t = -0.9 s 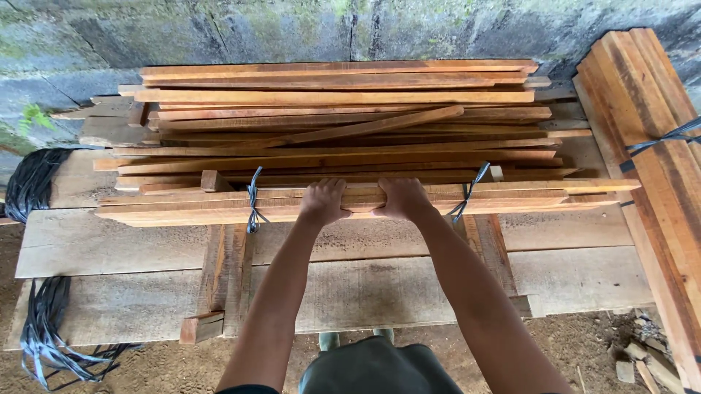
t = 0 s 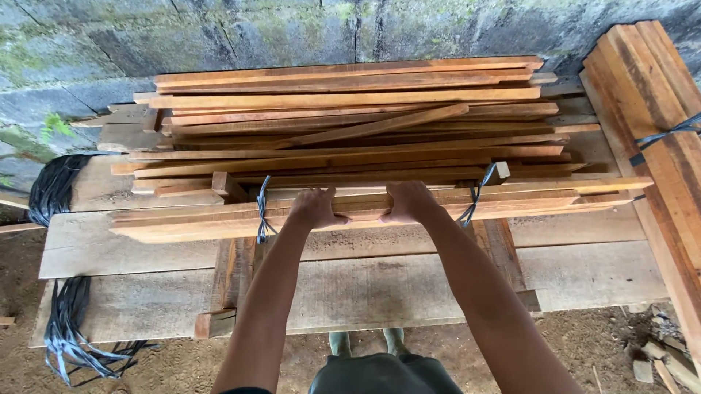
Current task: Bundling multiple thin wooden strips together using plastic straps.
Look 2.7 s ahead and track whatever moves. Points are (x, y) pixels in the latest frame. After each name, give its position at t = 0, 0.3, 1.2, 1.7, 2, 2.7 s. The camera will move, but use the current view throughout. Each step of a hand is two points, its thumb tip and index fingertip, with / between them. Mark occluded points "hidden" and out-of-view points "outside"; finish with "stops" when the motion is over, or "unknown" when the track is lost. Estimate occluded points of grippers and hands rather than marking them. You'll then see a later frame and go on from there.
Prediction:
strapped bundle of thin wooden strips: (372, 209) (377, 228) (376, 223) (377, 221) (381, 221) (384, 221)
left hand: (346, 223)/(331, 198) (348, 239)/(331, 214) (341, 220)/(325, 199) (337, 218)/(326, 195) (338, 216)/(328, 197) (319, 240)/(291, 254)
right hand: (381, 221)/(393, 200) (387, 238)/(396, 222) (382, 205)/(404, 209) (379, 195)/(403, 207) stops

